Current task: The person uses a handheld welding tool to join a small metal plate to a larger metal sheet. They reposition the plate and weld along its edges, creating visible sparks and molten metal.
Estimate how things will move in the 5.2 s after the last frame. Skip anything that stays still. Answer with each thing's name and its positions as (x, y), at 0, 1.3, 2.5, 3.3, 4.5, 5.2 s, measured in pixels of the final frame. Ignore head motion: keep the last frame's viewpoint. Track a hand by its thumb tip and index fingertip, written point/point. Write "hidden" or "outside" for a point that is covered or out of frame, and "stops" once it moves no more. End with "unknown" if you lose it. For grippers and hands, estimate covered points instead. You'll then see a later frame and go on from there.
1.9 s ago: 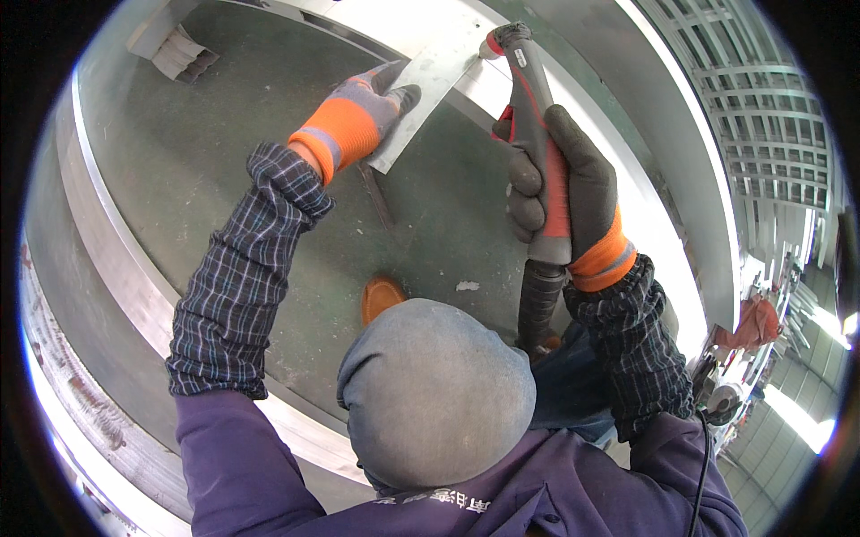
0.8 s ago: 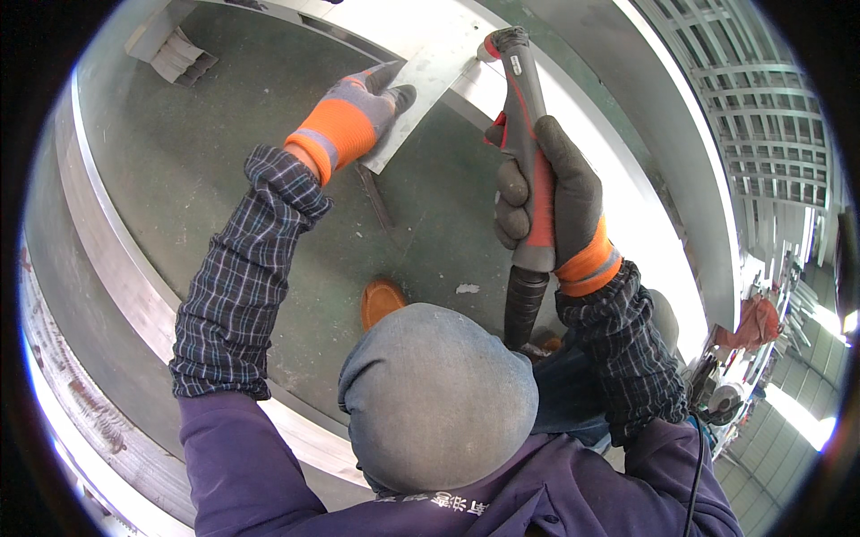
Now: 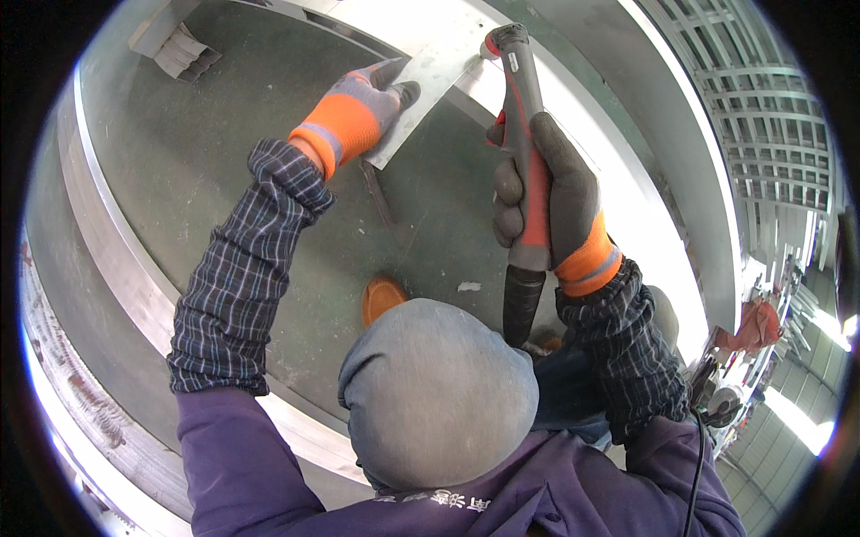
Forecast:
small rectangular metal plate: (425, 81) (427, 80) (548, 190) (539, 190) (543, 190) (546, 189)
gray and red welding torch: (528, 142) (519, 154) (628, 268) (626, 265) stops
left hand: (413, 87)/(397, 70) (403, 89)/(389, 76) (540, 204)/(528, 198) (530, 200)/(514, 193) (540, 203)/(521, 193) (541, 204)/(527, 196)
right hand: (549, 120)/(498, 146) (537, 135)/(488, 159) (650, 272)/(602, 263) (651, 258)/(598, 253) (641, 255)/(592, 249) (641, 260)/(592, 260)

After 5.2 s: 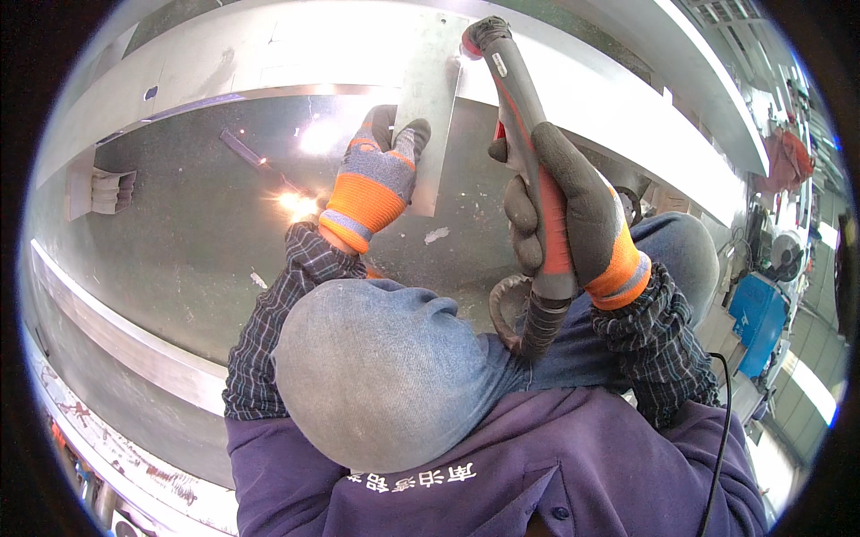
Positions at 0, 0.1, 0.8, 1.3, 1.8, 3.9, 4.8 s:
small rectangular metal plate: (427, 107) (428, 109) (427, 109) (426, 109) (368, 81) (359, 102) (359, 101)
gray and red welding torch: (533, 150) (533, 153) (536, 165) (533, 171) (628, 127) (405, 0) (368, 26)
left hand: (426, 126)/(415, 125) (425, 125)/(414, 125) (431, 128)/(405, 116) (427, 125)/(395, 115) (369, 107)/(365, 96) (365, 116)/(359, 99) (340, 95)/(360, 106)
right hand: (548, 128)/(499, 158) (552, 132)/(499, 162) (552, 146)/(499, 177) (552, 152)/(496, 185) (660, 105)/(585, 108) outside/(404, 22) (421, 60)/(334, 27)

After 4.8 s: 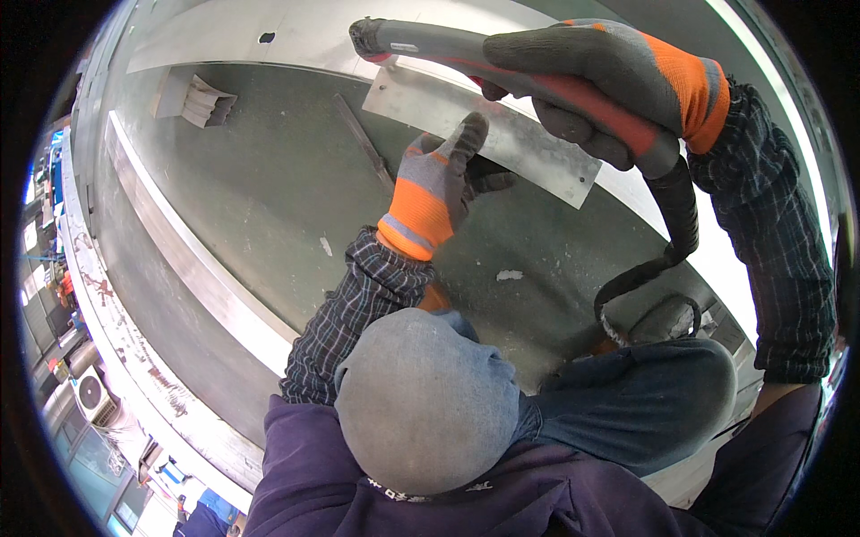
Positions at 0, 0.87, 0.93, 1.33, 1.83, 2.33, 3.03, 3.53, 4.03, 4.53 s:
gray and red welding torch: (521, 70) (518, 77) (517, 78) (520, 88) (563, 101) (589, 114) (623, 140) (633, 147) (652, 165) (664, 178)
left hand: (467, 118)/(483, 131) (485, 129)/(485, 127) (483, 128)/(492, 129) (464, 122)/(482, 125) (480, 133)/(479, 113) (480, 149)/(476, 121) (472, 116)/(476, 120) (470, 112)/(479, 125) stops
right hand: (565, 130)/(484, 56) (457, 24)/(550, 130) (453, 29)/(547, 134) (490, 50)/(521, 88) (619, 177)/(547, 88) (628, 180)/(565, 100) (669, 211)/(610, 138) (675, 221)/(619, 153) (694, 235)/(640, 164) (707, 244)/(658, 176)

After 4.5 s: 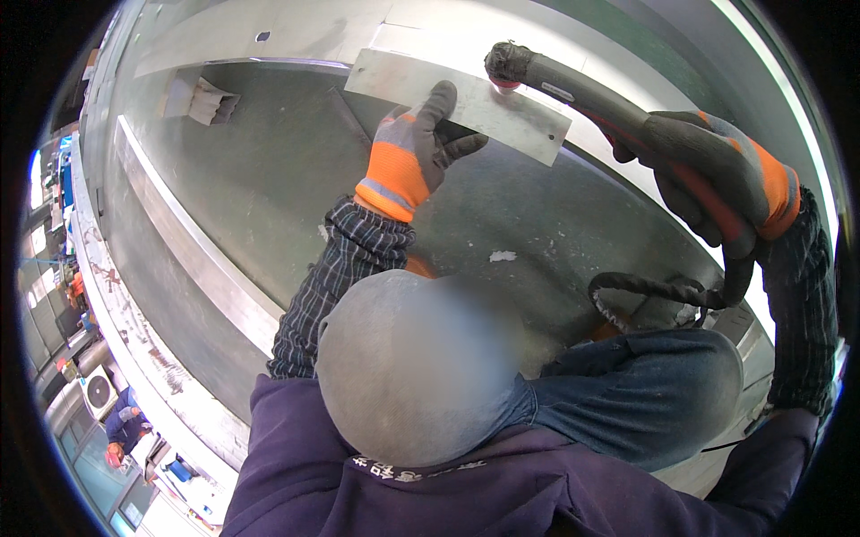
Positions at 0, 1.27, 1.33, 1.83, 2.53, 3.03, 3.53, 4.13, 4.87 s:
gray and red welding torch: (637, 130) (561, 76) (568, 80) (592, 98) (618, 118) (635, 128) (653, 142) (662, 152) (677, 168)
left hand: (439, 86)/(456, 102) (473, 137)/(458, 96) (480, 136)/(463, 95) (446, 98)/(455, 93) (448, 87)/(455, 92) (441, 84)/(455, 101) (440, 82)/(452, 100) (452, 97)/(456, 92) (441, 88)/(457, 92)
right hand: (690, 192)/(633, 132) (612, 97)/(550, 94) (617, 109)/(555, 99) (651, 176)/(588, 119) (670, 183)/(604, 132) (692, 184)/(629, 139) (698, 166)/(649, 156) (713, 180)/(659, 166) (710, 181)/(677, 195)

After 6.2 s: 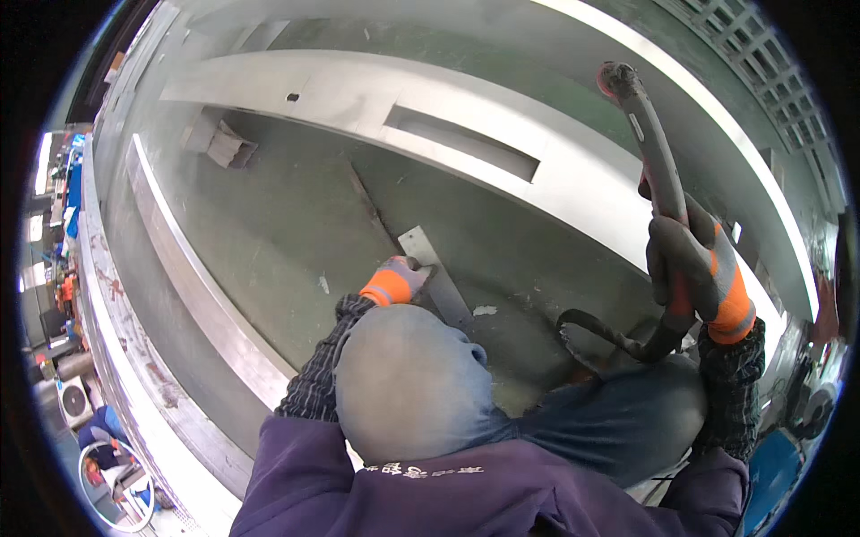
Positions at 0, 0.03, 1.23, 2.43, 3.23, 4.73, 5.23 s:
small rectangular metal plate: (434, 277) (435, 276) (434, 269) (434, 269) (434, 269) (259, 234) (185, 370)
gray and red welding torch: (661, 181) (669, 182) (695, 192) (776, 235) (761, 226) (611, 149) (534, 170)
left hand: (431, 269)/(416, 268) (432, 266)/(420, 265) (643, 206)/(623, 150) (689, 227)/(646, 184) (558, 196)/(536, 190) (271, 213)/(261, 226) (200, 356)/(215, 346)
right hand: (663, 223)/(647, 195) (667, 223)/(652, 195) (683, 267)/(677, 209) (761, 271)/(737, 280) (766, 240)/(748, 253) (609, 179)/(585, 166) (522, 202)/(517, 184)

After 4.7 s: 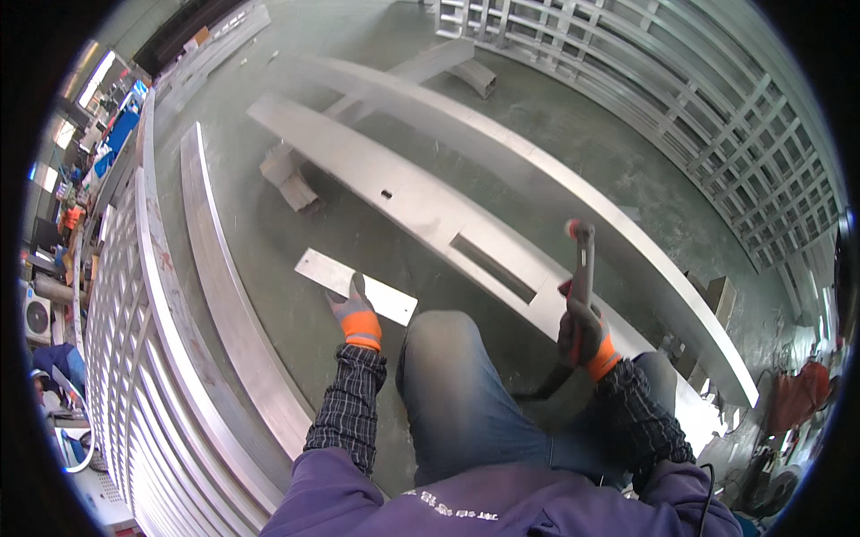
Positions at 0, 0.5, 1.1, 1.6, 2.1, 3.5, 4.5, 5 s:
small rectangular metal plate: (355, 286) (275, 356) (313, 415) (287, 482) (371, 334) (492, 155) (500, 147) (498, 152)
gray and red welding torch: (580, 289) (535, 297) (491, 330) (632, 83) outside (538, 106) stops
left hand: (356, 273)/(336, 277) (272, 352)/(276, 350) (308, 402)/(314, 400) (282, 452)/(303, 453) (359, 338)/(391, 364) (497, 188)/(483, 182) (473, 175)/(468, 184) (475, 175)/(466, 189)
right hand: (574, 306)/(564, 296) (526, 312)/(524, 302) (488, 337)/(491, 344) (695, 78)/(611, 153) unknown

